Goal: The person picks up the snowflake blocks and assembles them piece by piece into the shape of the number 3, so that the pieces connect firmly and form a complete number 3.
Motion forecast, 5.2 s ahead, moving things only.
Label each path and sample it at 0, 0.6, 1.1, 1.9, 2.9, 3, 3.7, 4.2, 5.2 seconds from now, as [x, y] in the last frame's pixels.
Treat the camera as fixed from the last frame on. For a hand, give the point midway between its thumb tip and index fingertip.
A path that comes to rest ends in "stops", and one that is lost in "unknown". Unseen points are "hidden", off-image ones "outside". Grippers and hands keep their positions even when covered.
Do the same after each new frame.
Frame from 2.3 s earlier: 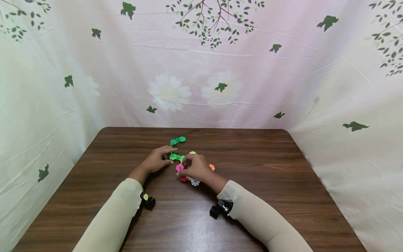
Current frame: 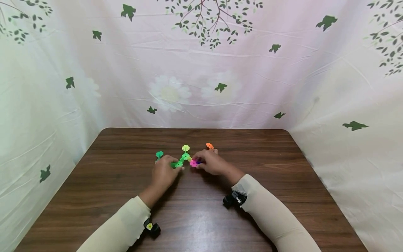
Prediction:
multicolored snowflake block number 3: [186, 157] [187, 160] [188, 161] [188, 162] [188, 162] [188, 161] [188, 162] [188, 162] [197, 158]
left hand: [183, 166] [188, 169] [189, 170] [186, 162] [186, 154] [187, 154] [188, 155] [187, 155] [189, 160]
right hand: [196, 166] [198, 165] [199, 168] [198, 163] [197, 166] [197, 166] [196, 167] [198, 165] [207, 152]

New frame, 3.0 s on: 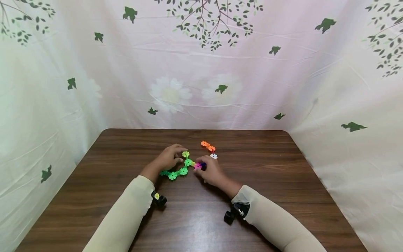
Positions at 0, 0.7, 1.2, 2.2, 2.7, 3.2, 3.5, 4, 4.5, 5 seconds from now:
multicolored snowflake block number 3: [188, 162] [188, 163] [189, 163] [197, 159] [201, 159] stops
left hand: [187, 155] [189, 156] [188, 156] [189, 161] [193, 161] [196, 159] stops
right hand: [197, 167] [197, 168] [198, 166] [207, 153] [209, 155] [212, 154] [211, 153] [213, 152] [211, 154] [210, 156]

